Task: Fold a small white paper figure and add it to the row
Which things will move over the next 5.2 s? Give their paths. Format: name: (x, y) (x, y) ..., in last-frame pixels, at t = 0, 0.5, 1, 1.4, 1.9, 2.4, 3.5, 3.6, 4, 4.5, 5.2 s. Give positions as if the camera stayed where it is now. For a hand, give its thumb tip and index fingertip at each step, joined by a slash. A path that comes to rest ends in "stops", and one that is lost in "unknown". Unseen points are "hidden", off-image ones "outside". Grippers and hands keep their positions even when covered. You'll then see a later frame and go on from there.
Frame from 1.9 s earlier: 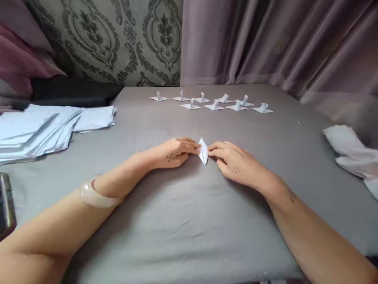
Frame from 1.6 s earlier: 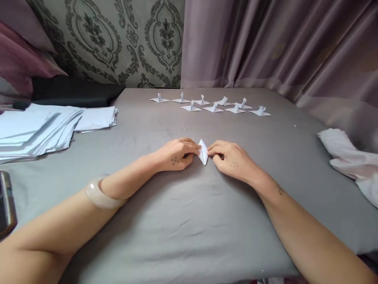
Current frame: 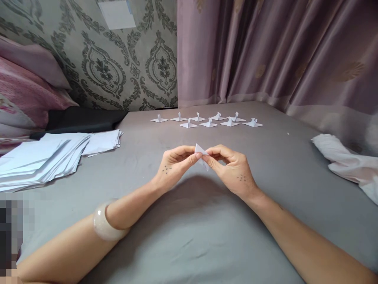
left hand: (202, 156)/(202, 154) (196, 150)/(196, 150) (197, 150)/(198, 151) (198, 153)/(200, 150) (199, 152)/(204, 150) (200, 154)/(200, 151) (204, 159)/(200, 157) (203, 159)/(198, 157) (203, 160)/(197, 159) (202, 157)/(193, 154) (206, 160)/(205, 160)
right hand: (202, 156)/(204, 158) (204, 155)/(208, 155) (204, 155)/(208, 155) (204, 156)/(205, 155) (210, 151)/(207, 155) (207, 151)/(205, 156) (202, 160)/(202, 157) (204, 161)/(200, 156) (199, 160)/(198, 158) (201, 156)/(198, 155) (203, 155)/(203, 155)

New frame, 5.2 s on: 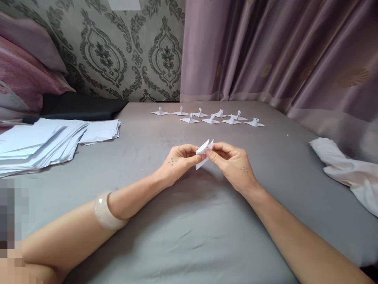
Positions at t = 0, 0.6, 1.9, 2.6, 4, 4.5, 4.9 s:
small white folded paper figure: (204, 153) (205, 156) (205, 158) (205, 160) (201, 155) (199, 161) (198, 164)
left hand: (208, 155)/(207, 155) (210, 159)/(208, 160) (208, 157)/(208, 160) (209, 158)/(206, 163) (204, 152)/(202, 158) (199, 158)/(196, 162) (190, 161)/(196, 160)
right hand: (206, 150)/(205, 150) (209, 150)/(207, 152) (207, 151)/(206, 152) (209, 148)/(207, 153) (202, 153)/(202, 156) (203, 160)/(204, 158) (206, 163)/(198, 162)

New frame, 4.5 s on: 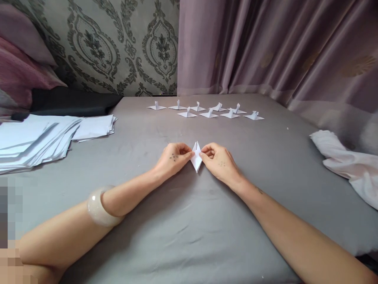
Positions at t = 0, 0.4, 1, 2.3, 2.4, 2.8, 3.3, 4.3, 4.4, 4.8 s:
left hand: (196, 153)/(194, 158) (187, 157)/(194, 155) (190, 155)/(190, 159) (193, 156)/(190, 158) (193, 156)/(190, 158) (192, 154)/(188, 159) (191, 154)/(192, 156) (177, 158)/(189, 164) unknown
right hand: (201, 155)/(201, 153) (204, 158)/(196, 157) (199, 156)/(200, 160) (198, 154)/(201, 160) (199, 156)/(201, 160) (199, 157)/(201, 161) (201, 156)/(195, 158) (209, 163)/(199, 164) stops

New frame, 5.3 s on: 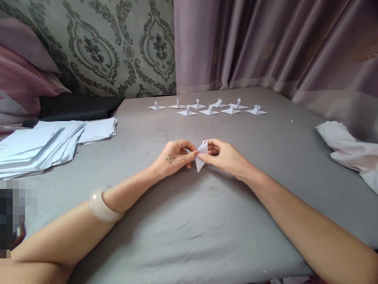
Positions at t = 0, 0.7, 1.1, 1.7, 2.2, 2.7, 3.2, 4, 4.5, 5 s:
small white folded paper figure: (201, 155) (199, 140) (200, 141) (197, 145) (197, 153) stops
left hand: (200, 153)/(196, 155) (202, 150)/(198, 145) (198, 144)/(195, 144) (195, 145)/(194, 147) (193, 159)/(193, 161) (194, 154)/(190, 161) (194, 155)/(187, 161) (194, 156)/(188, 160) (194, 155)/(195, 156) (189, 159)/(196, 163)
right hand: (199, 155)/(201, 145) (204, 142)/(213, 142) (197, 147)/(200, 142) (204, 146)/(202, 148) (205, 158)/(201, 161) (201, 154)/(203, 160) (201, 154)/(204, 160) (202, 156)/(205, 161) (201, 155)/(199, 155) (205, 158)/(194, 159)

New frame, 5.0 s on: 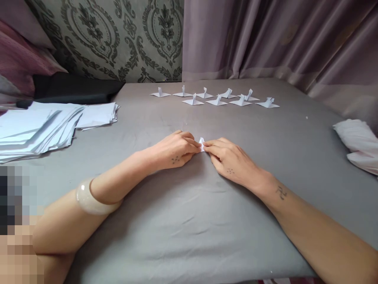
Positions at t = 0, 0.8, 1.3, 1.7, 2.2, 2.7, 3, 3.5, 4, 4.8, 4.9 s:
left hand: (195, 152)/(202, 156) (193, 157)/(205, 156) (191, 144)/(196, 144) (192, 146)/(200, 147) (202, 153)/(198, 145) (202, 154)/(201, 154) (203, 152)/(199, 155) (200, 147)/(194, 149) (196, 150)/(199, 140) (205, 147)/(202, 147) (205, 146)/(202, 146)
right hand: (213, 152)/(200, 152) (218, 157)/(206, 156) (216, 150)/(209, 145) (212, 152)/(207, 151) (210, 156)/(210, 149) (211, 156)/(206, 156) (210, 153)/(207, 156) (207, 148)/(206, 151) (220, 145)/(212, 137) (216, 147)/(211, 145) (215, 147)/(210, 145)

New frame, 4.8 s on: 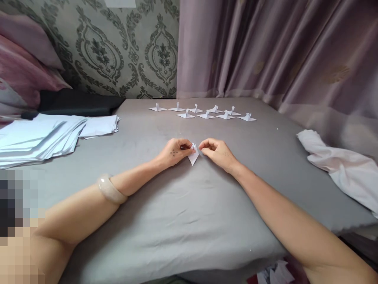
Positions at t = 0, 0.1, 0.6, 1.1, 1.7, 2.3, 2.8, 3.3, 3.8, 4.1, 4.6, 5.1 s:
right hand: (204, 151)/(200, 150) (203, 151)/(199, 150) (201, 152)/(198, 151) (198, 149)/(197, 150) (199, 149)/(198, 151) (193, 146)/(197, 152) (194, 149)/(199, 149) (194, 149)/(199, 151) (197, 150)/(201, 152) (197, 150)/(201, 151) (197, 151)/(196, 150) (200, 148)/(198, 150)

